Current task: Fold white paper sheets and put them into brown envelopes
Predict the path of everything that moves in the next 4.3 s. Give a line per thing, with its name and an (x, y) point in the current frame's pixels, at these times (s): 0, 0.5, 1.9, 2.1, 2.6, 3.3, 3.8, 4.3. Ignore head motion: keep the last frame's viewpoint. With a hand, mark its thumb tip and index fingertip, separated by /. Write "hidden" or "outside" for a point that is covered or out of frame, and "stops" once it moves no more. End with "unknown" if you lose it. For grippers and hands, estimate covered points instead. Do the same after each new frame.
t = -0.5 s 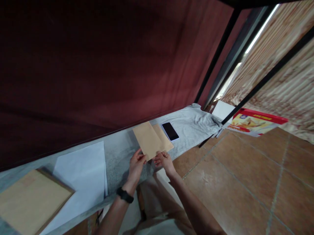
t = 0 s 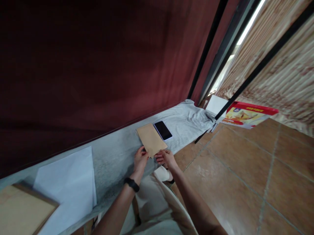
white paper sheet: (66, 193) (66, 193) (66, 193) (66, 193) (67, 194) (62, 194) (105, 172) (122, 164)
left hand: (151, 151)/(147, 147) (152, 152)/(146, 146) (124, 178)/(120, 167) (97, 204)/(79, 199) (79, 217)/(86, 207) (56, 222)/outside (123, 182)/(127, 180) (135, 189)/(136, 180)
right hand: (158, 150)/(157, 154) (167, 149)/(165, 147) (165, 158)/(166, 151) (149, 169)/(147, 161) (135, 176)/(130, 171) (136, 175)/(130, 170) (135, 166)/(132, 164) (138, 159)/(137, 159)

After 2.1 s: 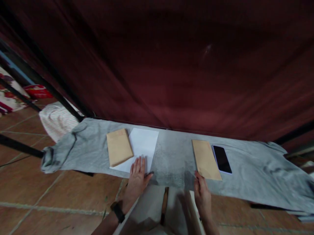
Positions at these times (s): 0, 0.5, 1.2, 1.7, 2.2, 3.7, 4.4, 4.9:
white paper sheet: (140, 150) (140, 151) (141, 149) (164, 155) (173, 158) (172, 154) stops
left hand: (150, 173)/(145, 160) (141, 171)/(144, 168) (138, 164)/(133, 171) (175, 175)/(177, 175) (178, 188)/(181, 182) (176, 166)/(177, 156) (170, 155)/(170, 147) (172, 162)/(171, 153)
right hand: (196, 182)/(195, 174) (180, 177)/(178, 169) (181, 177)/(178, 168) (187, 169)/(182, 165) (189, 165)/(186, 164) (177, 170)/(176, 160) (175, 168)/(177, 160) (172, 150)/(172, 144)

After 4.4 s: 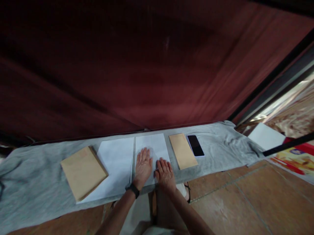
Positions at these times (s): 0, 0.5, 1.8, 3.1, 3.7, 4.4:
white paper sheet: (153, 157) (153, 157) (153, 157) (152, 161) (153, 164) (153, 159)
left hand: (150, 159)/(148, 151) (153, 166)/(151, 157) (154, 187)/(158, 176) (147, 186)/(154, 181) (137, 188)/(140, 186) (138, 167)/(137, 172)
right hand: (157, 171)/(158, 162) (151, 154)/(150, 147) (163, 179)/(161, 169) (168, 181)/(162, 173) (169, 179)/(166, 178) (168, 164)/(168, 168)

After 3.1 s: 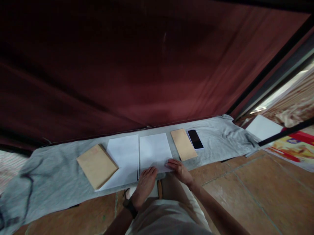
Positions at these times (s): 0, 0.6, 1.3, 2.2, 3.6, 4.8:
white paper sheet: (156, 155) (157, 157) (157, 153) (156, 149) stops
left hand: (153, 176)/(159, 172) (145, 177)/(147, 176) (144, 159)/(143, 164) (144, 150)/(142, 152) (143, 147)/(140, 148) (143, 147)/(141, 148)
right hand: (171, 171)/(165, 165) (172, 169)/(169, 168) (171, 157)/(170, 160) (169, 147)/(170, 150) (168, 144)/(170, 147) (158, 150)/(159, 144)

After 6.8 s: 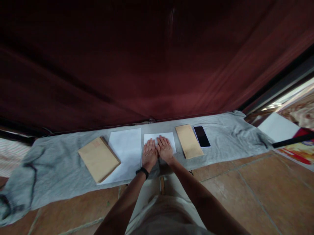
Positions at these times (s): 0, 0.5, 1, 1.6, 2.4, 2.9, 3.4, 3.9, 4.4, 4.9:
left hand: (155, 150)/(154, 141) (158, 148)/(155, 140) (161, 142)/(158, 134) (158, 154)/(157, 145) (158, 153)/(157, 145) (165, 144)/(164, 138) (156, 148)/(152, 140) (159, 144)/(157, 138) (155, 148)/(150, 141) (155, 148)/(150, 141)
right hand: (157, 146)/(157, 139) (165, 147)/(167, 139) (165, 147)/(167, 139) (166, 147)/(167, 139) (165, 147)/(164, 140) (168, 149)/(166, 141) (165, 147)/(165, 140) (162, 147)/(160, 140) (167, 145)/(169, 138) (160, 144)/(159, 137)

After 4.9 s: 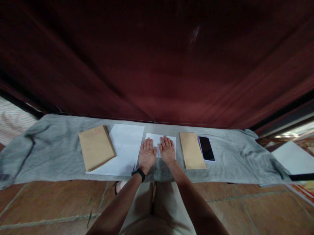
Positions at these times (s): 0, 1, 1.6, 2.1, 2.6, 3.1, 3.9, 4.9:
white paper sheet: (160, 146) (160, 146) (160, 146) (160, 146) (168, 134) (162, 150) stops
left hand: (155, 149)/(151, 140) (155, 147)/(151, 139) (150, 157)/(148, 149) (147, 148)/(146, 143) (148, 141)/(149, 137) unknown
right hand: (160, 145)/(161, 139) (166, 146)/(167, 139) (161, 153)/(160, 145) (158, 158)/(157, 149) (170, 146)/(165, 139) (167, 157)/(158, 160) (162, 155)/(161, 147) (166, 154)/(165, 146)

